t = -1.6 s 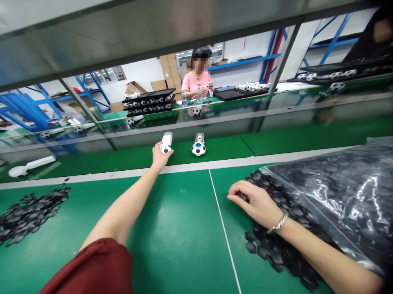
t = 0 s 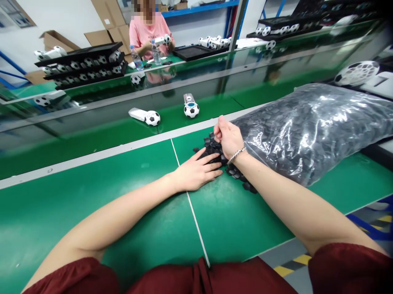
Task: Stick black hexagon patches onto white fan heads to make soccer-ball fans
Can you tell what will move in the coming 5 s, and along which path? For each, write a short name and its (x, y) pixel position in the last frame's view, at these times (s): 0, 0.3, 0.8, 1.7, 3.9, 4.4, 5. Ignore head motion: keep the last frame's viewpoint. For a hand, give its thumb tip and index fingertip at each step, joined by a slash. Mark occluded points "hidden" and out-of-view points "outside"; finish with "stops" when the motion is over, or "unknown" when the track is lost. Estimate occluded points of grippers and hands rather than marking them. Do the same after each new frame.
pile of black hexagon patches: (218, 155) (213, 164) (212, 160) stops
left hand: (215, 180)/(223, 174) (202, 184)/(204, 163) (191, 172)/(191, 157) (192, 173)/(192, 156) unknown
right hand: (221, 116)/(216, 133) (199, 136)/(197, 139) (190, 158)/(188, 151) (191, 157)/(193, 156) (188, 155)/(194, 153) (194, 156)/(195, 155) (193, 158)/(195, 156)

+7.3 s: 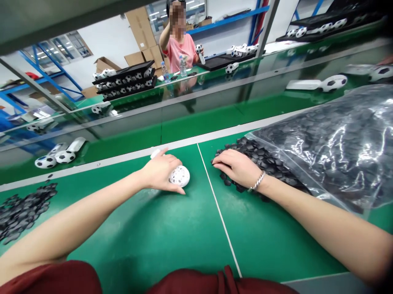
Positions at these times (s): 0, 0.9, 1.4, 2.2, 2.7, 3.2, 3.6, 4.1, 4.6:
white soccer-ball fan: (173, 171) (189, 183) (191, 182) (179, 177) (177, 177) stops
black hexagon patch: hidden (204, 188) (204, 188) (192, 187) (190, 186) stops
black hexagon patch: hidden hidden hidden hidden (207, 179) (202, 186) stops
left hand: (181, 194)/(180, 167) (209, 196)/(198, 168) (209, 193)/(199, 169) (183, 180)/(198, 164) (186, 184)/(202, 166) (206, 193)/(201, 166) (203, 191)/(201, 167) (202, 189)/(199, 168) (206, 196)/(201, 170)
right hand: (215, 164)/(213, 165) (207, 189)/(209, 189) (207, 188)/(212, 186) (224, 177)/(225, 181) (212, 179)/(207, 181) (204, 185)/(205, 187) (203, 187)/(207, 181) (202, 185)/(200, 172) (211, 164)/(209, 162)

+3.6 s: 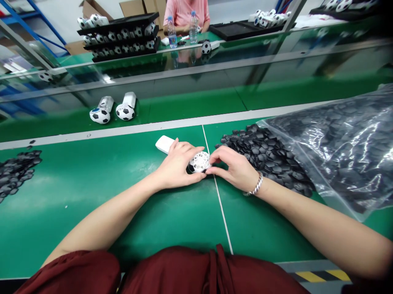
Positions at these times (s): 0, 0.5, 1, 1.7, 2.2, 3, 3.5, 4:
white soccer-ball fan: (188, 158) (188, 157) (189, 157) (193, 155) (195, 154) (198, 154) stops
black hexagon patch: (205, 171) (204, 170) (204, 172) (195, 175) hidden hidden hidden hidden
black hexagon patch: hidden hidden hidden (215, 157) (205, 174) (207, 174) hidden hidden
left hand: (206, 176)/(205, 150) (204, 173)/(204, 151) (208, 180)/(205, 153) (202, 181)/(210, 157) (210, 184)/(212, 158) (203, 178)/(211, 161) (207, 180)/(211, 163) (200, 177)/(206, 157)
right hand: (206, 171)/(211, 165) (205, 169)/(205, 155) (216, 149)/(214, 146) (216, 159)/(214, 155) (212, 173)/(205, 176) (211, 162)/(216, 160) (222, 154)/(221, 150) (221, 155)/(215, 153)

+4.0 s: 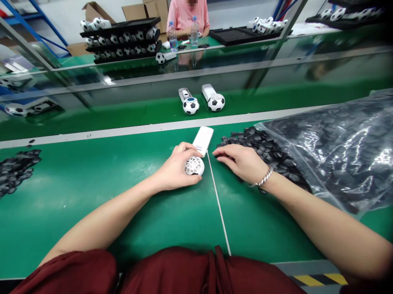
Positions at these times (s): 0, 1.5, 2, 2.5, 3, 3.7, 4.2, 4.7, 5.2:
white soccer-ball fan: (198, 154) (205, 156) (206, 157) (201, 158) (188, 151) (215, 67) (268, 42) stops
black hexagon patch: (216, 155) (202, 171) (202, 171) (206, 172) (197, 160) hidden hidden hidden hidden
left hand: (199, 177)/(205, 158) (203, 176)/(206, 167) (202, 175)/(206, 168) (203, 186)/(211, 166) (198, 175)/(199, 154) (184, 117)/(182, 105) (188, 117)/(181, 104) (185, 115)/(179, 105) (186, 142)/(183, 134)
right hand: (219, 156)/(214, 155) (203, 172)/(203, 172) (201, 170)/(209, 167) (222, 148)/(224, 138) (221, 150)/(222, 146) (213, 152)/(217, 154) (206, 154)/(214, 152) stops

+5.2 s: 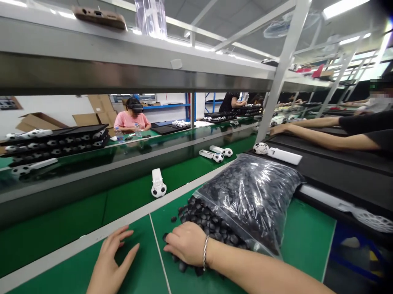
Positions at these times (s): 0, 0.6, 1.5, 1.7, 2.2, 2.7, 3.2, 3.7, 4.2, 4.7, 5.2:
white soccer-ball fan: outside outside outside outside outside outside outside outside outside outside (100, 199)
left hand: (135, 244)/(132, 232) (135, 247)/(132, 236) (143, 248)/(140, 234) (145, 251)/(141, 236) (138, 255)/(140, 242) (138, 255)/(141, 242) (138, 255)/(141, 242) (145, 255)/(142, 240) (146, 255)/(144, 239) (147, 255)/(144, 239) (140, 204)/(128, 195)
right hand: (165, 250)/(171, 243) (162, 261)/(171, 251) (175, 253)/(176, 246) (177, 254)/(175, 243) (173, 241)/(172, 244) (172, 243)/(170, 245) (176, 237)/(170, 242) (174, 243)/(171, 238) (176, 249)/(169, 241) (173, 275)/(167, 265) (168, 274)/(164, 271)

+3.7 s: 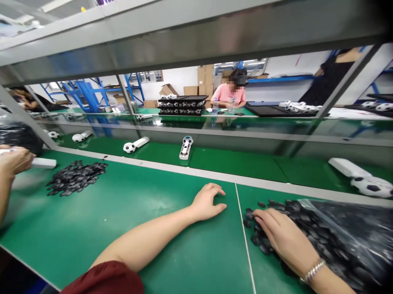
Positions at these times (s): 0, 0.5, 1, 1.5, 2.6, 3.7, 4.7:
white soccer-ball fan: (186, 147) (186, 147) (186, 147) (218, 149) (218, 147) (244, 147) (244, 147)
left hand: (225, 207)/(226, 196) (226, 208)/(226, 197) (227, 208)/(227, 197) (228, 170)/(220, 157) (213, 158)/(210, 152) (260, 219)/(243, 222) (269, 253)/(271, 226)
right hand: (257, 221)/(252, 216) (258, 227)/(251, 216) (250, 242)/(244, 230) (247, 237)/(240, 231) (244, 237)/(239, 236) (247, 238)/(245, 231) (245, 234)/(244, 232)

